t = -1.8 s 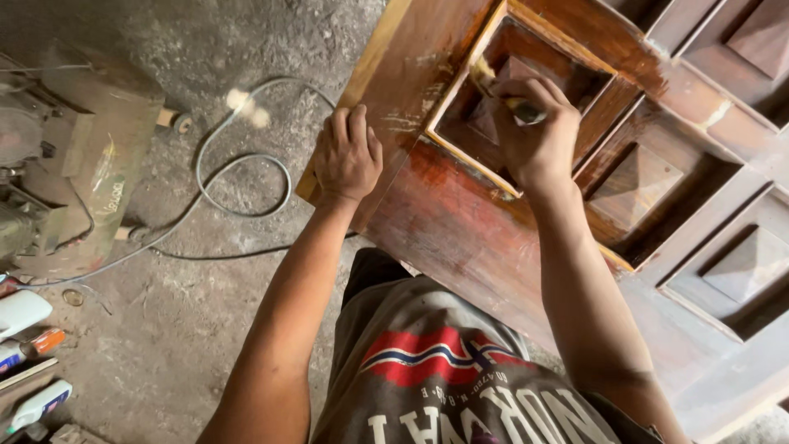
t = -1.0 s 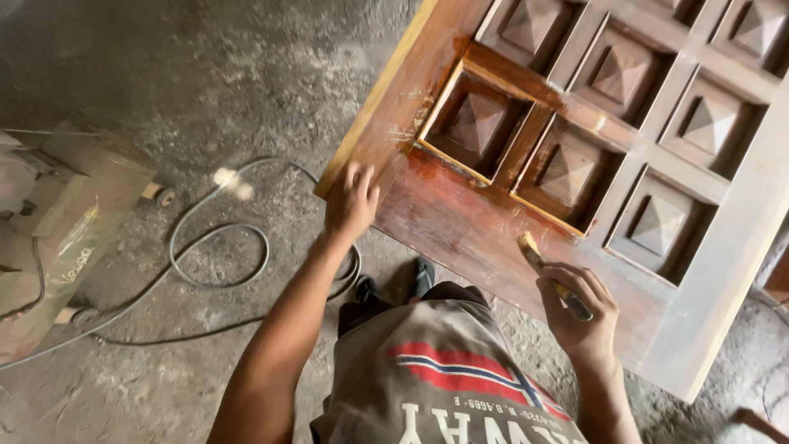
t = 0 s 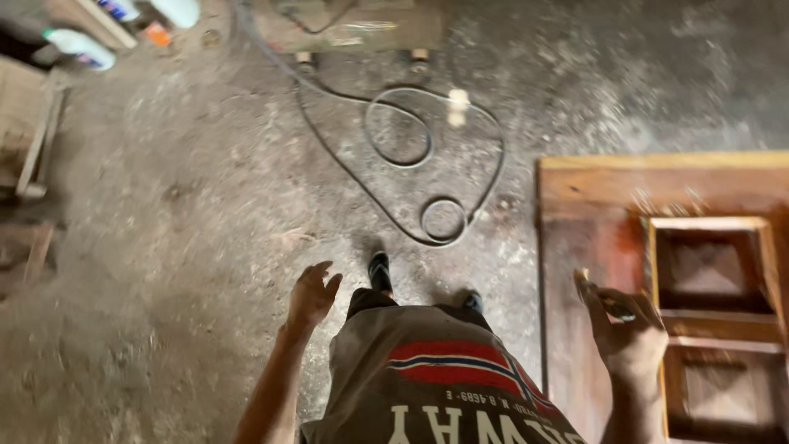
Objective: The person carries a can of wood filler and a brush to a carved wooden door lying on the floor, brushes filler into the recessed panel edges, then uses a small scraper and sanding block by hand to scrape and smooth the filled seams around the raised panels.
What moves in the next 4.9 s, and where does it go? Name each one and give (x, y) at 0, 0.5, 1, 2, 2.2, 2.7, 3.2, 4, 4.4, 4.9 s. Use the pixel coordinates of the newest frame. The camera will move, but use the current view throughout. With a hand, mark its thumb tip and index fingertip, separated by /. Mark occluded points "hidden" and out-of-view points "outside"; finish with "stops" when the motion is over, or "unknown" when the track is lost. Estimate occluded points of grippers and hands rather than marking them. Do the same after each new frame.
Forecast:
paintbrush with yellow handle: (597, 297) (487, 182) (293, 92) (144, 24) (158, 16) (185, 30) (215, 56) (178, 63) (154, 39) (160, 34)
round gold can lid: (211, 38) (211, 38) (211, 38) (211, 38) (211, 38) (211, 38) (222, 51) (141, 19) (133, 19) hidden
left hand: (339, 275)/(330, 261) (276, 270)/(269, 262) (214, 273)/(208, 272) (77, 156)/(75, 164) (68, 93)/(61, 94) (179, 60)/(173, 51) (224, 60)/(222, 41) (169, 37)/(140, 17) (132, 81)/(122, 69) outside
right hand: (591, 291)/(600, 289) (465, 184)/(471, 181) (258, 90)/(266, 84) (106, 1)/outside outside (170, 8)/(174, 12) (200, 44)/(208, 46) (164, 48)/(171, 51) (129, 15)/(137, 19) (65, 15)/(81, 7)

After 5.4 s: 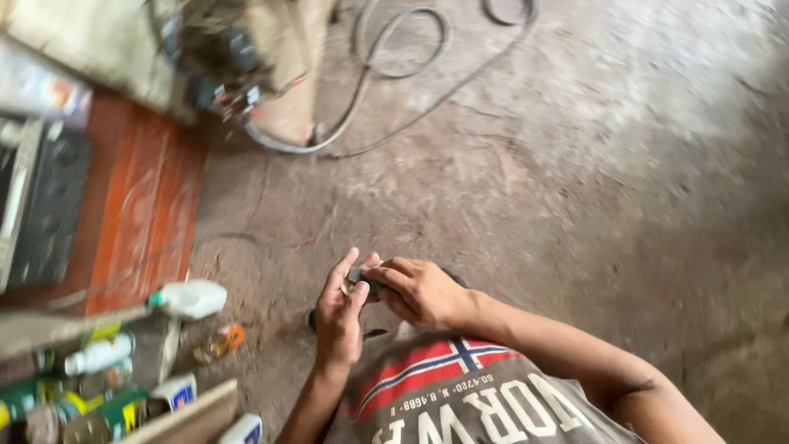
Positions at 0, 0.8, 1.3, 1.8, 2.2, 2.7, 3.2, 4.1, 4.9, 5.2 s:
folded black and yellow sandpaper: (367, 279) (607, 89) outside outside outside outside outside outside stops
left hand: (364, 280)/(355, 247) (572, 96)/(576, 86) outside outside outside outside outside outside stops
right hand: (387, 301)/(371, 273) (638, 68)/(653, 48) outside outside outside outside outside outside outside outside

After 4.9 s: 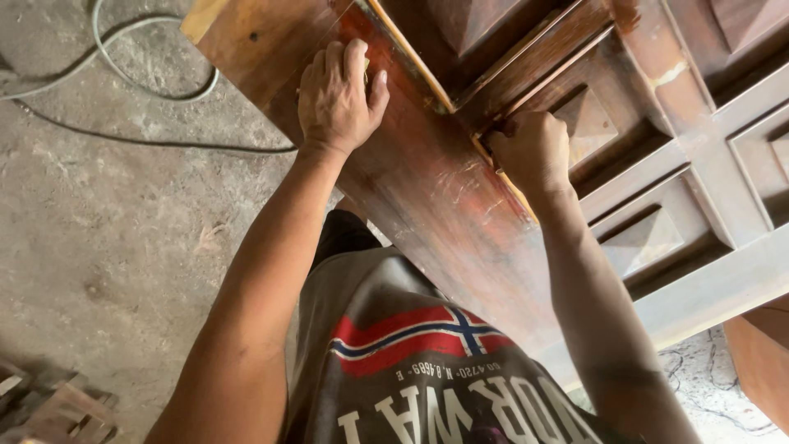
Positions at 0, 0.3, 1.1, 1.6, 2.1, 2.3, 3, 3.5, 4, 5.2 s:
right hand: (497, 130)/(510, 136) (497, 127)/(513, 126) (509, 150)/(490, 140) (503, 160)/(491, 144) (499, 162)/(490, 143) (504, 161)/(489, 138) (507, 162)/(490, 144) (505, 164)/(489, 140) (509, 162)/(498, 140) (506, 150)/(498, 141)

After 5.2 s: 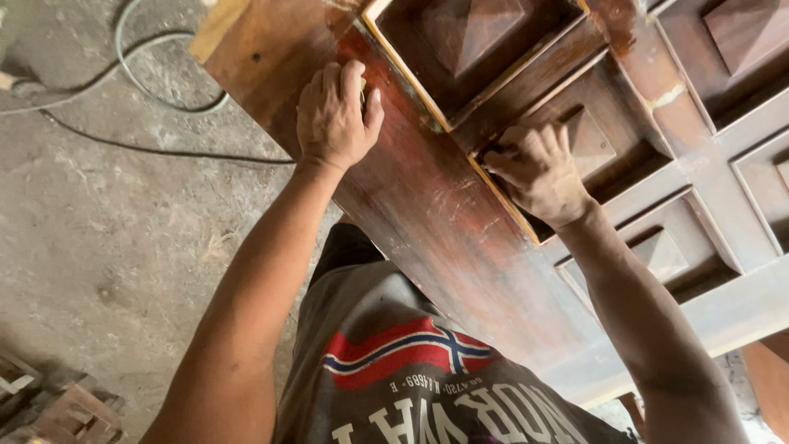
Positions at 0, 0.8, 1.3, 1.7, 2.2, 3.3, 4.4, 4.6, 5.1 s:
folded black and yellow sandpaper: (364, 91) (362, 92) (357, 95) (356, 95) (349, 96) (348, 95) (333, 99) (338, 98) (345, 93)
small reddish sandpaper piece: (492, 153) (565, 125) (487, 155) (485, 169) (483, 187) (522, 231) (511, 231) (520, 229) (497, 212)
left hand: (376, 92)/(359, 68) (373, 90)/(358, 70) (374, 93)/(357, 70) (374, 93)/(359, 68) (364, 96)/(352, 72) (366, 92)/(352, 66) (351, 99)/(338, 73) (354, 97)/(342, 70) (361, 92)/(343, 47)
right hand: (506, 169)/(497, 160) (550, 129)/(554, 124) (492, 157)/(506, 164) (505, 165)/(508, 164) (500, 216)/(496, 189) (523, 228)/(516, 211) (516, 243)/(519, 230) (515, 234)/(522, 221) (495, 217)/(508, 204)

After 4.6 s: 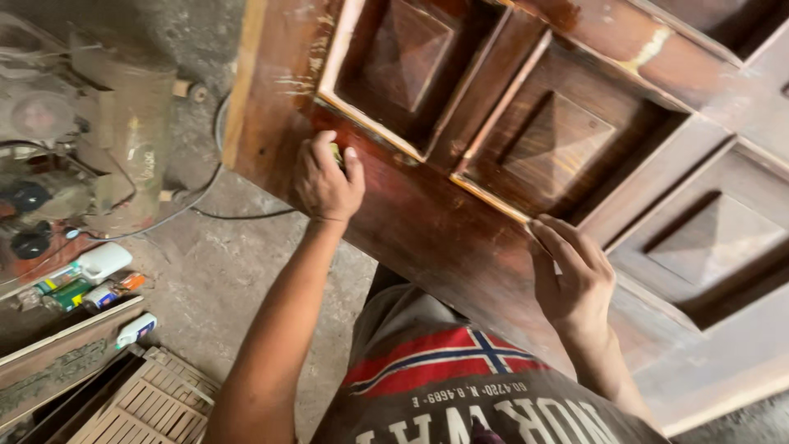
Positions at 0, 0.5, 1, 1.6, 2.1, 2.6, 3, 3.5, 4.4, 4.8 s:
folded black and yellow sandpaper: (335, 154) (339, 149) (333, 168) (315, 66) (317, 19) outside (287, 49) (296, 140) (306, 148) (404, 216)
small reddish sandpaper piece: (534, 229) (517, 213) (546, 217) (539, 231) (525, 234) (523, 236) (531, 242) (535, 244) (521, 225) (526, 210)
left hand: (348, 148)/(331, 131) (353, 142)/(323, 114) (347, 165)/(341, 143) (347, 91)/(314, 54) (352, 43)/outside outside (317, 52)/(297, 16) (320, 143)/(310, 102) (324, 151)/(330, 125) (421, 214)/(427, 193)
right hand: (530, 236)/(534, 221) (518, 218)/(525, 202) (545, 218)/(555, 216) (540, 237)/(551, 232) (527, 235)/(539, 233) (518, 237)/(539, 234) (523, 246)/(547, 239) (526, 247)/(552, 239) (520, 229)/(536, 226) (525, 217)/(538, 212)

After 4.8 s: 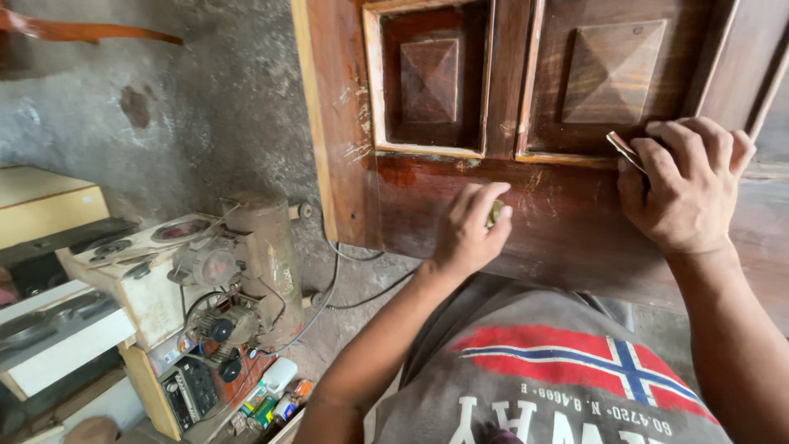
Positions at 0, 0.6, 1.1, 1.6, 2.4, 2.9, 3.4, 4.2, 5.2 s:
folded black and yellow sandpaper: (494, 213) (469, 221) stops
small reddish sandpaper piece: (626, 150) (432, 217) (324, 241) (278, 222) (230, 178) (296, 143) (369, 129) hidden hidden
left hand: (511, 205)/(507, 182) (433, 248)/(451, 227) (304, 265)/(320, 229) (293, 239)/(299, 220) (230, 178)/(249, 183) (301, 146)/(313, 148) (366, 127)/(376, 136) (356, 128)/(377, 147) (352, 132)/(368, 149)
right hand: (630, 158)/(642, 145) (445, 232)/(452, 216) (336, 242)/(343, 244) (283, 241)/(281, 222) (230, 193)/(226, 170) (293, 164)/(302, 147) (443, 231)/(461, 254) (432, 225)/(448, 251) (430, 225)/(449, 250)

